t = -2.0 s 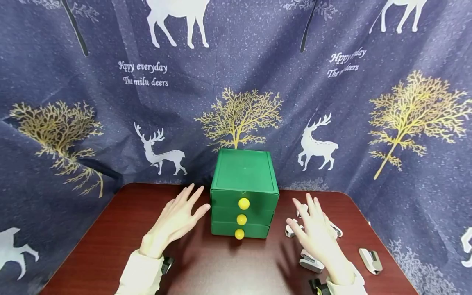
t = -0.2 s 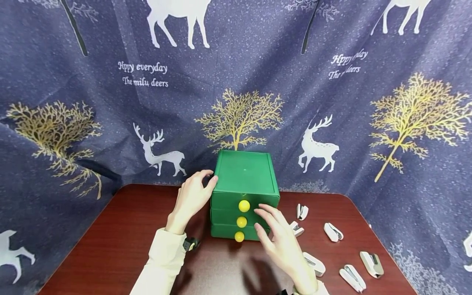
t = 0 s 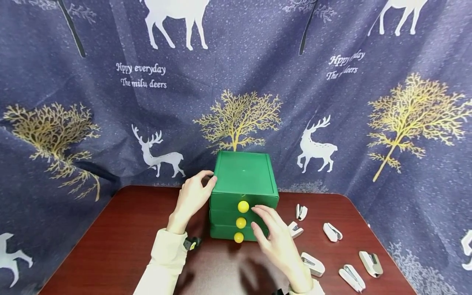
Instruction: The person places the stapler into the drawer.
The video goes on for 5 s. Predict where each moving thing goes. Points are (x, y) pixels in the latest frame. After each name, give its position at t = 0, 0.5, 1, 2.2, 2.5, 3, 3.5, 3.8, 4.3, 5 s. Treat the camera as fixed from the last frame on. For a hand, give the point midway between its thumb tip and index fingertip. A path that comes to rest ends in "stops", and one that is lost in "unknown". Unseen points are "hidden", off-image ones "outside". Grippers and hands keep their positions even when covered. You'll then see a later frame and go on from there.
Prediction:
green drawer with yellow knob: (243, 205) (243, 205) (243, 205) (244, 205) (244, 207) (244, 210) (244, 216) (244, 219) (245, 222) (244, 225)
right hand: (252, 217) (247, 212) (243, 211) (242, 211) (241, 213) (241, 220) (241, 229) (242, 235) (240, 242) (238, 252)

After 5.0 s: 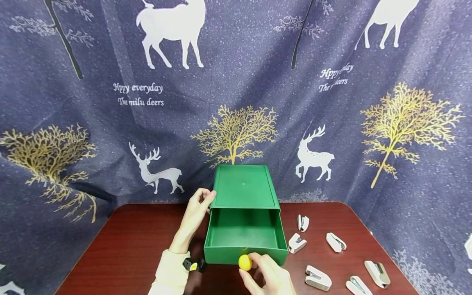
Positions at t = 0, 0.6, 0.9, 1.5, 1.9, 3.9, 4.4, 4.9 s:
white stapler: (359, 287) (359, 287) (359, 287) (359, 287) hidden hidden hidden (359, 274)
right hand: (241, 268) (244, 268) (246, 268) (285, 271) (320, 266) unknown

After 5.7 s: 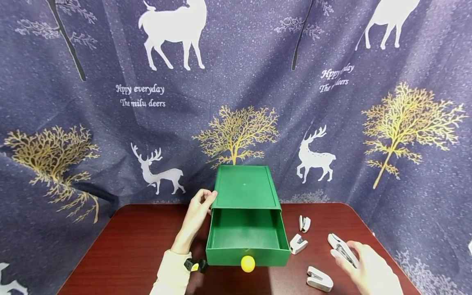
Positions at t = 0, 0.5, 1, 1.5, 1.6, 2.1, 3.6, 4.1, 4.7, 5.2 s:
white stapler: (345, 253) (327, 243) (296, 233) (272, 230) (268, 228) (250, 226) (224, 226) (222, 230) stops
right hand: (340, 251) (319, 242) (291, 232) (268, 229) (265, 228) (246, 226) (222, 232) (222, 236) (220, 228) (222, 226)

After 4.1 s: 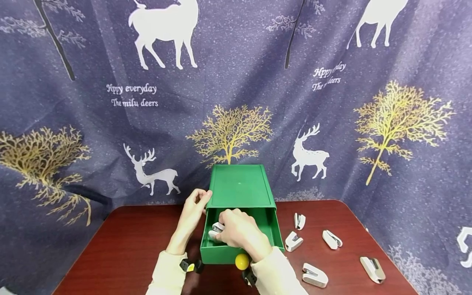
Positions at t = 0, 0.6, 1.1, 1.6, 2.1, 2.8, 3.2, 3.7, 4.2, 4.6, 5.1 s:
right hand: (217, 236) (214, 228) (217, 226) (235, 229) (268, 232) (297, 244) (301, 249) (305, 261) (314, 269) (316, 270) (318, 280)

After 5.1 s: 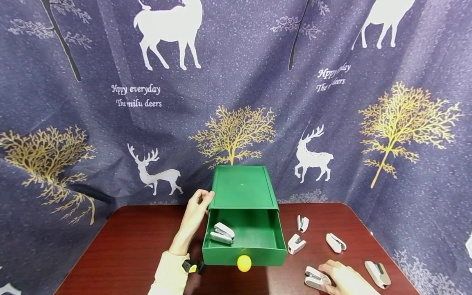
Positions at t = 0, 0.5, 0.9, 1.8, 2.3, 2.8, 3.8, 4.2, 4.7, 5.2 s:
pale pink stapler: (318, 279) (317, 279) (319, 277) (319, 258) (313, 245) (302, 230) (264, 220) (254, 221) (248, 224) (246, 226)
right hand: (321, 283) (322, 287) (323, 286) (323, 264) (316, 251) (304, 236) (266, 225) (257, 225) (252, 227) (251, 231)

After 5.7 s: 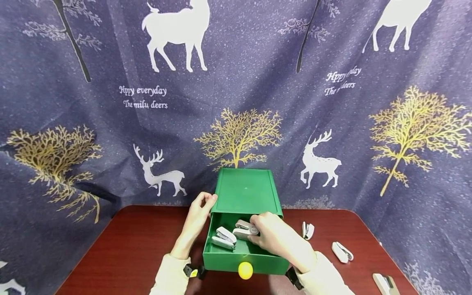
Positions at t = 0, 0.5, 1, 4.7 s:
right hand: (251, 235) (250, 237) (259, 224) unknown

